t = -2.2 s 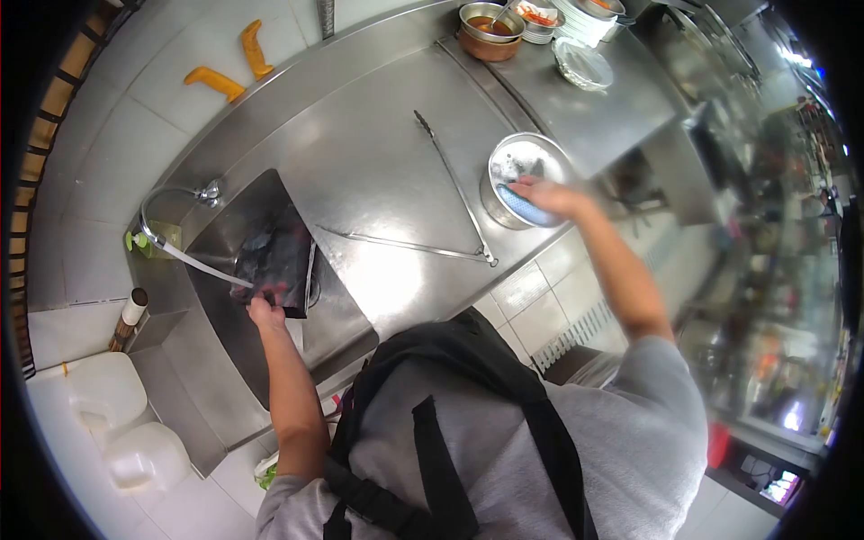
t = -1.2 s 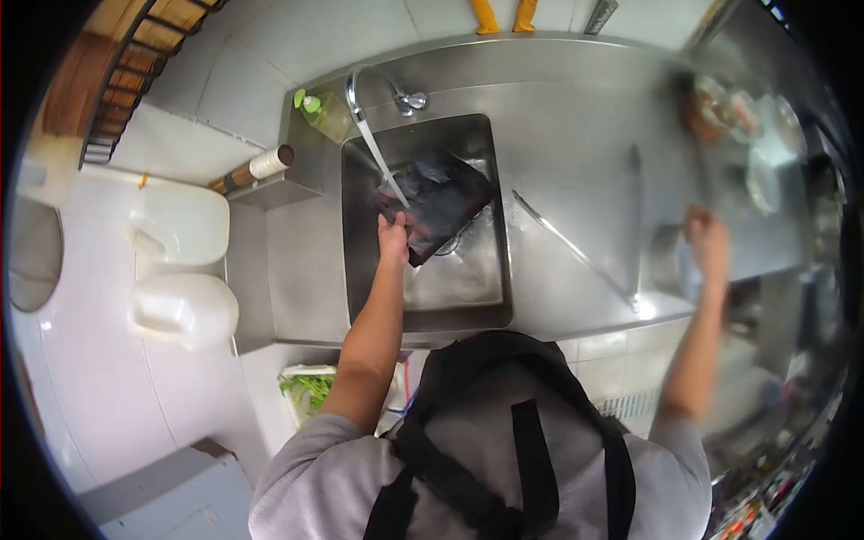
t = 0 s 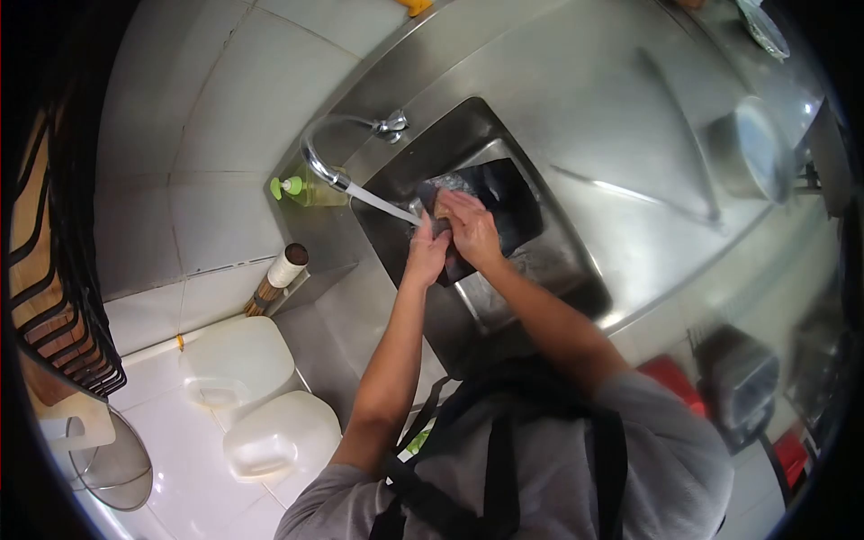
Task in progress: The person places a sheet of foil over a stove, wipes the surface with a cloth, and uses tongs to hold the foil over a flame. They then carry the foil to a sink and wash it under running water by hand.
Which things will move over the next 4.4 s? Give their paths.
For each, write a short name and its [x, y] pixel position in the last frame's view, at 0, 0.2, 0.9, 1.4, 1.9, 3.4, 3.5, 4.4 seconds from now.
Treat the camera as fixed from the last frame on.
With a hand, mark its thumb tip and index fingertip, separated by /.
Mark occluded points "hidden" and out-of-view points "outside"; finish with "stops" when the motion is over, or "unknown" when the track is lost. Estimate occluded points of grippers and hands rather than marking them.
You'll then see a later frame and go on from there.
dark foil sheet: [486, 212] [484, 213] [486, 214] [484, 224] [455, 233] [454, 226] [456, 223] [460, 242]
left hand: [446, 227]/[436, 199] [439, 232]/[437, 214] [440, 235]/[438, 214] [445, 240]/[441, 216] [439, 252]/[447, 239] [424, 251]/[433, 246] [423, 247]/[433, 244] [442, 269]/[442, 242]
right hand: [450, 221]/[442, 203] [444, 229]/[428, 214] [447, 227]/[432, 211] [458, 219]/[448, 202] [481, 220]/[473, 217] [457, 252]/[442, 234] [455, 248]/[438, 229] [459, 212]/[440, 191]

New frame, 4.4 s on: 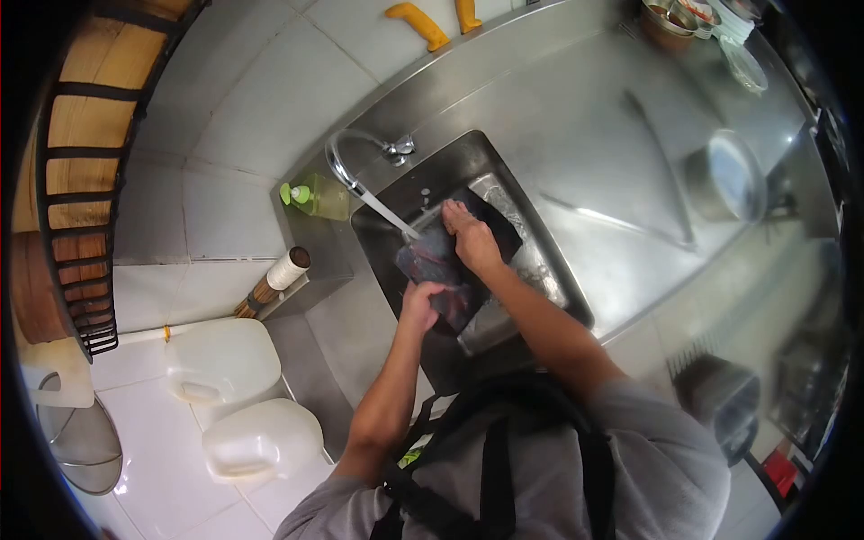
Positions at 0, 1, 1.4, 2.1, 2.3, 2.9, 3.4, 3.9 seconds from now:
dark foil sheet: [455, 259] [440, 254] [432, 249] [437, 266] [438, 260] [449, 245] [450, 251] [443, 268]
left hand: [437, 283]/[438, 259] [411, 285]/[421, 275] [407, 279]/[415, 266] [422, 294]/[427, 280] [418, 292]/[423, 281] [423, 282]/[431, 273] [421, 288]/[432, 277] [425, 295]/[434, 287]
right hand: [456, 231]/[440, 211] [450, 246]/[434, 228] [450, 258]/[435, 234] [454, 256]/[448, 234] [449, 268]/[438, 246] [454, 277]/[447, 252] [459, 272]/[447, 246] [486, 240]/[479, 218]

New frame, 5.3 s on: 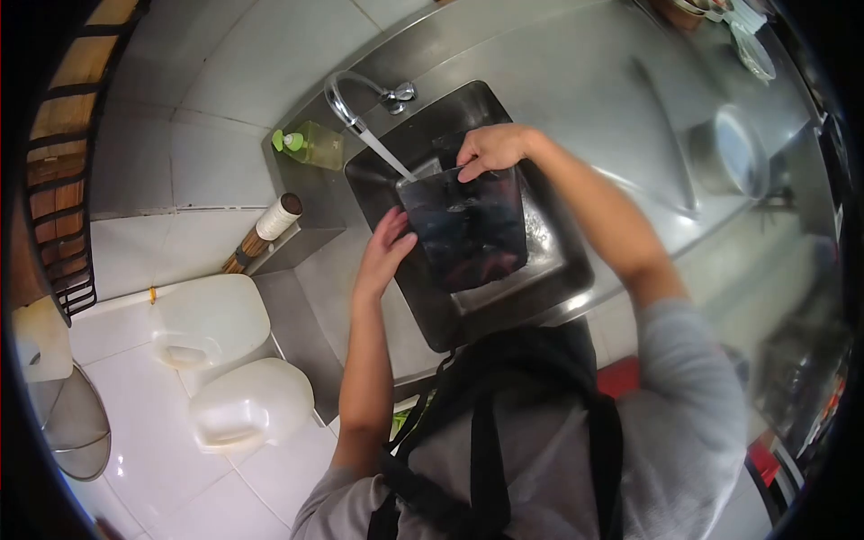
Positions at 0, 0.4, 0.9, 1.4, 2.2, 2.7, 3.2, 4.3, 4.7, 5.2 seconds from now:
dark foil sheet: [467, 224] [461, 221] [466, 215] [474, 221] [458, 191] [446, 206] [445, 197] [432, 197] [438, 189] [428, 186]
left hand: [409, 235]/[401, 212] [424, 200]/[431, 194] [405, 186]/[421, 182] [411, 190]/[426, 185] [389, 188]/[410, 180] [388, 182]/[409, 171] [391, 179]/[410, 168] [378, 188]/[400, 175] [371, 186]/[392, 174] [361, 180]/[384, 165]
right hand: [462, 177]/[471, 172] [469, 119]/[465, 110] [439, 201]/[422, 183] [433, 192]/[421, 173] [441, 205]/[425, 187] [445, 147]/[438, 132] [443, 166]/[435, 156] [450, 170]/[437, 159] [445, 204]/[431, 188] [458, 233]/[445, 217]

